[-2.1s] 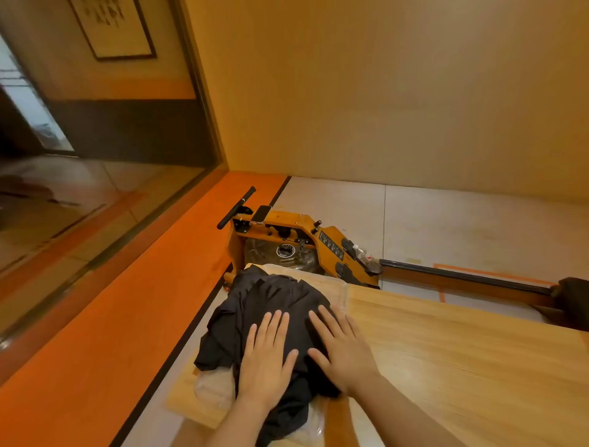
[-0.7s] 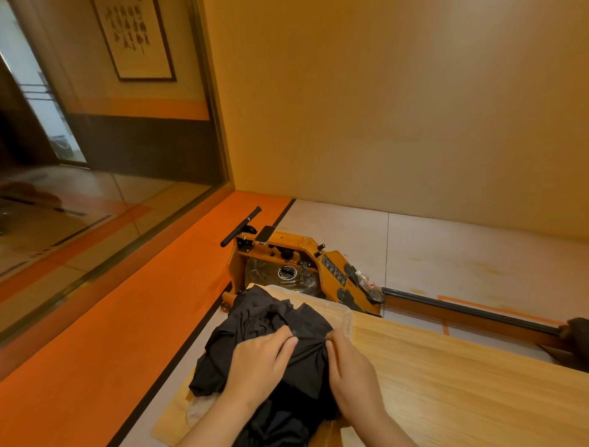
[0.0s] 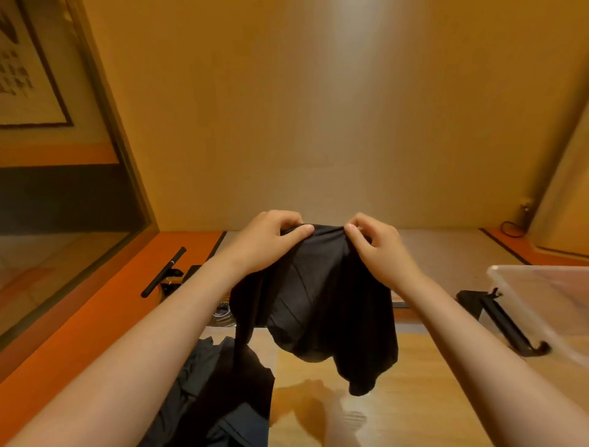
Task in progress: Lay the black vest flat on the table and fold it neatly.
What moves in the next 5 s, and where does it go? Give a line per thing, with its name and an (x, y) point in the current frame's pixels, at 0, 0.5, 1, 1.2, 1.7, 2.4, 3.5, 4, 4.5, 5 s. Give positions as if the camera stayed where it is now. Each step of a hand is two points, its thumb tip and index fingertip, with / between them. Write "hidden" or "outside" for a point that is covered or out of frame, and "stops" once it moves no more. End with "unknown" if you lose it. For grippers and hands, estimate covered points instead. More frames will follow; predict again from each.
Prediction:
black V-neck vest: (318, 295) (376, 427) (392, 417) (392, 407) outside outside outside outside outside (419, 351)
left hand: (312, 226)/(299, 243) (343, 378)/(339, 357) outside (311, 435)/(308, 442) (326, 401)/(319, 390) outside (349, 391)/(346, 380) outside/(318, 436) (318, 396)/(314, 402) (326, 257)/(326, 262)
right hand: (346, 225)/(349, 240) (394, 384)/(393, 358) outside (377, 427)/(387, 442) (402, 391)/(407, 378) outside (356, 376)/(362, 383) (383, 357)/(384, 367) (419, 338)/(413, 345) (453, 234)/(449, 237)

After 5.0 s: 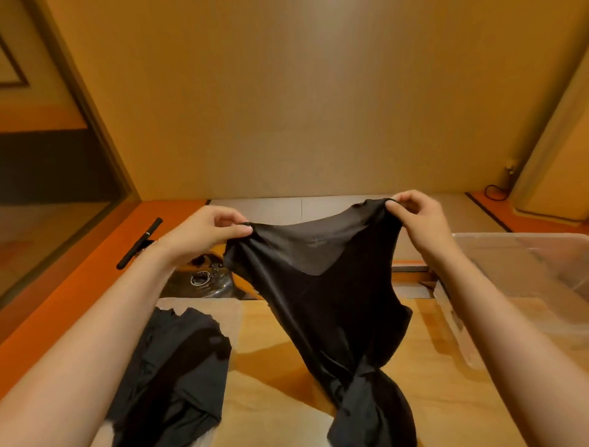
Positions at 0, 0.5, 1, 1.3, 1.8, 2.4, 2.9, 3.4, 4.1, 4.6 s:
black V-neck vest: (341, 318) (322, 240) (351, 235) (379, 243) (360, 247) (322, 233) (354, 190) (442, 331) (336, 320) (333, 355)
left hand: (253, 229)/(255, 234) (256, 94)/(257, 105) (266, 42)/(264, 61) (279, 29)/(283, 58) (279, 87)/(279, 103) (278, 113)/(277, 121) (273, 54)/(271, 67) (307, 58)/(301, 75) (302, 225)/(296, 230) (314, 300)/(304, 280)
right hand: (388, 201)/(385, 204) (437, 87)/(423, 95) (453, 40)/(445, 58) outside/(485, 26) (430, 74)/(425, 97) (375, 109)/(373, 120) (442, 57)/(450, 86) outside (375, 219)/(381, 234) (348, 300)/(353, 287)

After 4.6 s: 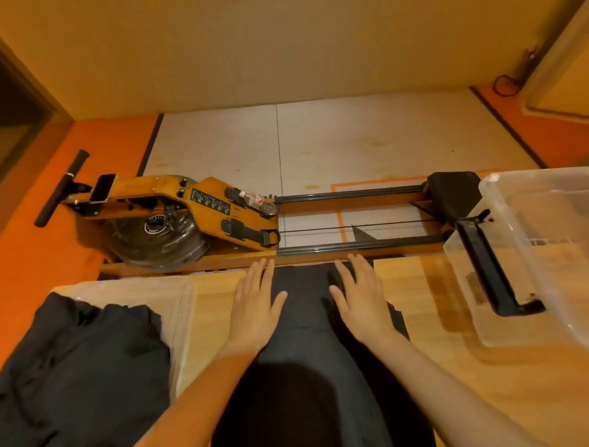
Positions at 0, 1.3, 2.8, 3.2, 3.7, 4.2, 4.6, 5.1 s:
black V-neck vest: (313, 364) (309, 377) (311, 393) (322, 426) (325, 434) (304, 311) (309, 304) outside
left hand: (285, 288)/(270, 258) (256, 414)/(241, 384) (156, 405)/(156, 393) outside outside (88, 270)/(89, 257) (14, 258)/(17, 244) outside
right hand: (333, 284)/(339, 261) (367, 391)/(372, 361) (500, 368)/(505, 364) outside outside (529, 226)/(512, 233) outside outside

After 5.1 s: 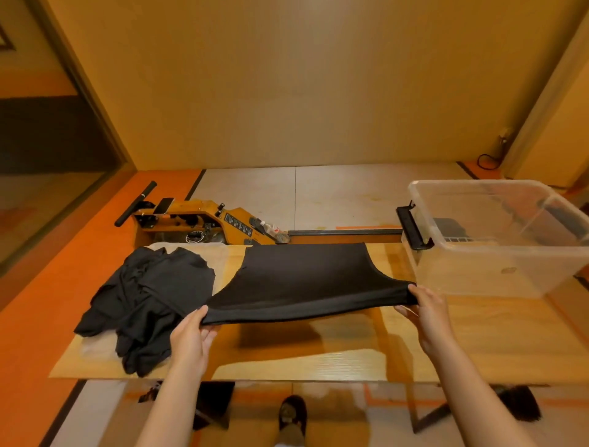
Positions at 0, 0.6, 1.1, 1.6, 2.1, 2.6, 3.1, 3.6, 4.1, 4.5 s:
black V-neck vest: (308, 281) (310, 331) (313, 350) (314, 324) (324, 334) (333, 339) (323, 315) (312, 291) (312, 290) (315, 299)
left hand: (206, 309)/(203, 306) (204, 396)/(200, 389) (198, 435)/(212, 405) (194, 375)/(202, 362) (198, 359)/(205, 354) (218, 334)/(224, 333) (233, 281)/(230, 291) (246, 240)/(246, 247) (290, 306)/(279, 288) (281, 322)/(270, 309)
right hand: (411, 285)/(403, 287) (425, 380)/(420, 377) (431, 423)/(420, 394) (451, 367)/(447, 364) (461, 355)/(455, 356) (454, 341)/(448, 344) (418, 283)/(413, 290) (375, 233)/(375, 236) (332, 287)/(336, 277) (345, 318)/(353, 310)

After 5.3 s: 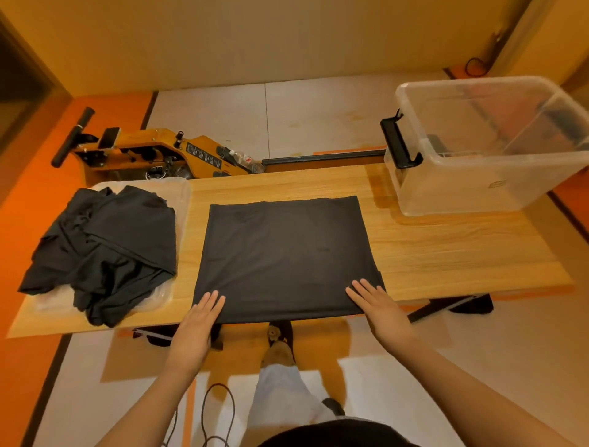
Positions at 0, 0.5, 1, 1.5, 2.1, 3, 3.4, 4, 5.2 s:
black V-neck vest: (287, 260) (264, 236) (256, 192) (302, 233) (301, 241) (297, 249) (292, 243) (285, 227) (284, 245)
left hand: (202, 328)/(219, 291) (136, 217)/(146, 214) (201, 50)/(202, 53) (299, 228)/(292, 204) (246, 334)/(275, 285) (233, 305)/(244, 311) (217, 253)/(223, 254) (229, 206)/(220, 202) (282, 275)/(271, 254)
right hand: (380, 309)/(350, 280) (361, 204)/(349, 208) (352, 190)/(338, 194) (375, 261)/(379, 249) (334, 318)/(330, 271) (366, 281)/(361, 284) (360, 234)/(354, 239) (333, 195)/(344, 185) (298, 258)/(300, 246)

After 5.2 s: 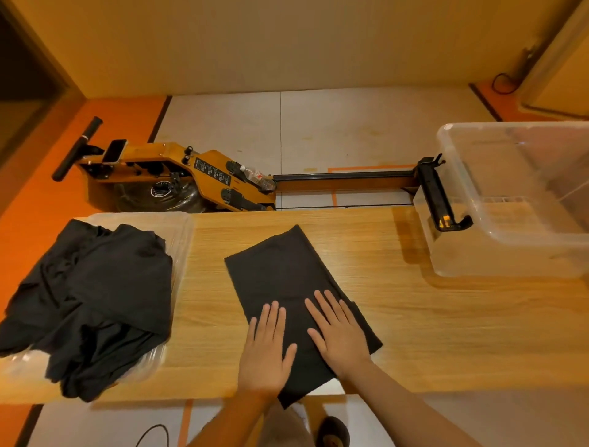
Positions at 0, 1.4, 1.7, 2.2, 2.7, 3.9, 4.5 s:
left hand: (293, 343)/(280, 313) (284, 261)/(275, 235) (285, 286)/(276, 256) (282, 358)/(274, 322) (263, 423)/(283, 353) (260, 284)/(263, 295) (260, 257)/(257, 262)
right hand: (312, 324)/(314, 304) (318, 244)/(324, 228) (301, 270)/(305, 245) (325, 344)/(327, 316) (316, 408)/(322, 347) (335, 283)/(337, 292) (330, 254)/(337, 257)

